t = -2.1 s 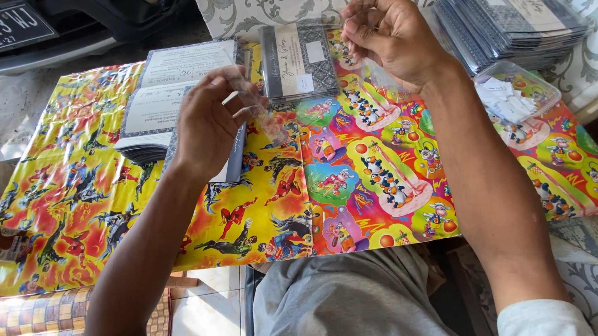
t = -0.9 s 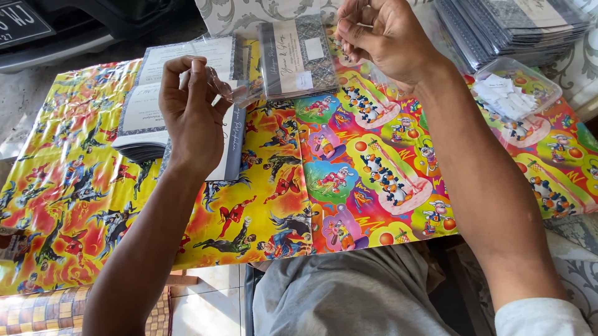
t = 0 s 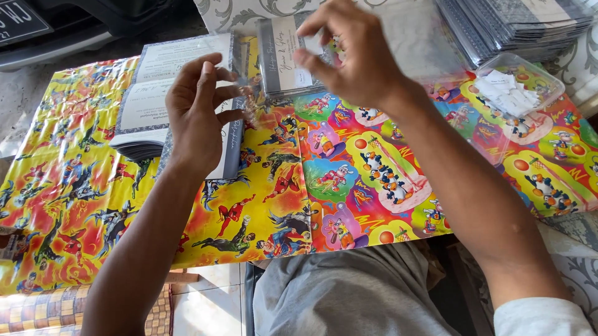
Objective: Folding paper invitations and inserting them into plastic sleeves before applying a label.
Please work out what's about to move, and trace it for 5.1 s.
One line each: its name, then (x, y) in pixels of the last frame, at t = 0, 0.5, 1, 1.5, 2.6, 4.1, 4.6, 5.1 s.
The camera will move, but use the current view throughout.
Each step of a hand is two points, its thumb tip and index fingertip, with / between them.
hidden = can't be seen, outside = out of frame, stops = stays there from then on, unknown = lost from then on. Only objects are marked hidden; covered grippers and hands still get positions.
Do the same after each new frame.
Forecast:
grey and cream invitation card: (210, 133) (210, 133) (210, 133) (210, 133) (210, 133) hidden (353, 15) (346, 44)
clear plastic sleeve: (266, 75) (278, 93) (282, 104) (282, 108) (249, 114) (232, 94) (212, 125) (208, 117)
left hand: (212, 67)/(223, 59) (258, 92)/(267, 62) (256, 93)/(265, 71) (256, 91)/(252, 82) (207, 91)/(206, 67) (232, 86)/(230, 45) (269, 109)/(271, 83) (273, 98)/(255, 67)
right hand: (298, 53)/(305, 39) (256, 113)/(276, 62) (275, 82)/(274, 80) (270, 80)/(264, 75) (277, 97)/(262, 91) unknown

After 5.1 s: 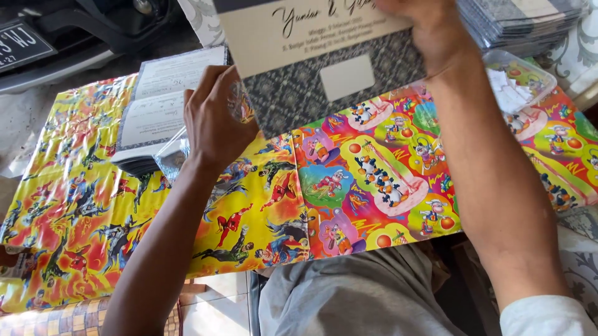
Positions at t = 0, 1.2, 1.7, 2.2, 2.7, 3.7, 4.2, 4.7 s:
grey and cream invitation card: (327, 54) (327, 103) (374, 125) (348, 171) (348, 171) (325, 138) (312, 110) (298, 80)
clear plastic sleeve: (201, 131) (199, 142) (199, 141) (218, 146) (217, 148) (216, 155) (218, 158) (214, 154)
left hand: (263, 108)/(244, 80) (251, 109)/(236, 67) (249, 98)/(229, 63) (247, 96)/(227, 58) (240, 92)/(215, 55) (241, 105)/(234, 68) (241, 107)/(238, 69) (235, 105)/(236, 74)
right hand: (368, 9)/outside (342, 23)/(347, 36) (327, 48)/(324, 46) (275, 107)/(272, 108) (277, 104)/(272, 93) (318, 86)/(308, 77) unknown

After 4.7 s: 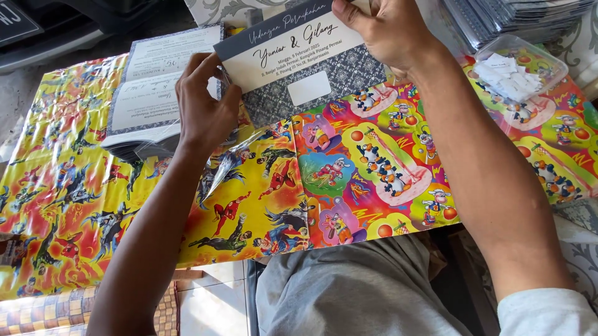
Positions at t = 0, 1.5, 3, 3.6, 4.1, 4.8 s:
grey and cream invitation card: (301, 62) (311, 76) (292, 77) (267, 83) (251, 101) (236, 109)
clear plastic sleeve: (210, 140) (215, 136) (227, 131) (226, 130) (227, 120) (231, 115)
left hand: (233, 88)/(234, 54) (252, 100)/(243, 54) (290, 138)/(246, 45) (293, 137)/(243, 42) (298, 137)/(249, 43) (302, 136)/(251, 43)
right hand: (335, 12)/outside (336, 26)/(328, 18) (316, 22)/outside (306, 34)/(299, 25) (287, 57)/(283, 47) (274, 67)/(275, 47)

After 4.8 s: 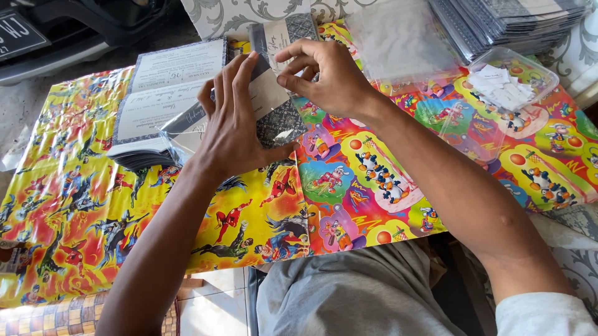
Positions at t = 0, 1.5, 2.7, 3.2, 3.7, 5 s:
grey and cream invitation card: (238, 119) (242, 125) (244, 129) (245, 124) (245, 115) (281, 88)
clear plastic sleeve: (234, 125) (242, 125) (244, 129) (245, 124) (245, 115) (281, 86)
small white paper label: hidden hidden (309, 90) (288, 110) (280, 114) (305, 144)
left hand: (302, 144)/(253, 57) (284, 112)/(248, 59) (277, 111)/(249, 63) (274, 102)/(242, 59) (261, 82)/(215, 50) (250, 72)/(229, 54)
right hand: (275, 80)/(276, 61) (484, 76)/(518, 80) (316, 83)/(312, 76) (292, 85)/(291, 84) (294, 87)/(296, 54) (317, 1)/outside

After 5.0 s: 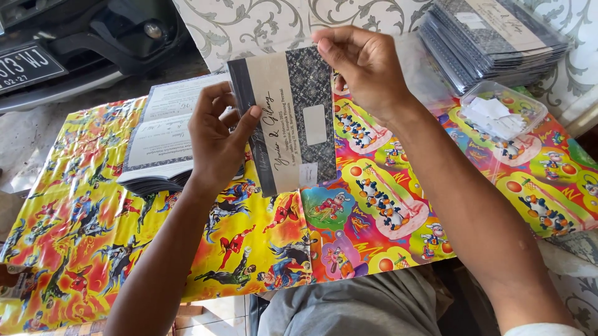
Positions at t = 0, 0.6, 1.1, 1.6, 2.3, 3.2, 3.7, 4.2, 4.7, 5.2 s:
grey and cream invitation card: (285, 123) (319, 166) (329, 188) stops
clear plastic sleeve: (285, 121) (319, 164) (329, 186) stops
small white paper label: (307, 175) (342, 207) (354, 222) (354, 224) (351, 220) stops
left hand: (257, 109)/(238, 93) (267, 122)/(254, 91) (275, 131)/(278, 126) (278, 143)/(278, 135) (278, 142)/(280, 142) (278, 150)/(281, 147) (273, 155)/(279, 151) (272, 159)/(281, 152) (274, 162)/(280, 153) (268, 168)/(279, 159)
right hand: (318, 49)/(313, 41) (320, 102)/(312, 91) (322, 120)/(320, 121) (323, 119)/(322, 126) (327, 134)/(329, 136) (327, 133)/(330, 138) (330, 132)/(330, 137) (341, 132)/(333, 137) (338, 136)/(331, 139) (349, 138)/(341, 143)

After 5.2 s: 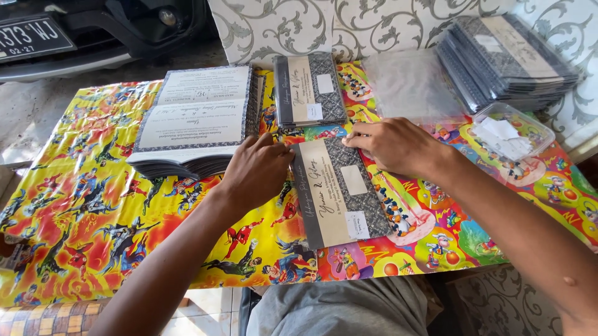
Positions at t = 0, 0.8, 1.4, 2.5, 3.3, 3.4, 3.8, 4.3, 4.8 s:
right hand: (364, 143)/(355, 147) (302, 138)/(307, 138) (296, 151)/(300, 149) (308, 151)/(315, 146) (336, 146)/(343, 144) (342, 145)/(349, 142) (356, 143)/(363, 139) (296, 146)/(303, 146) (298, 150)/(303, 148)

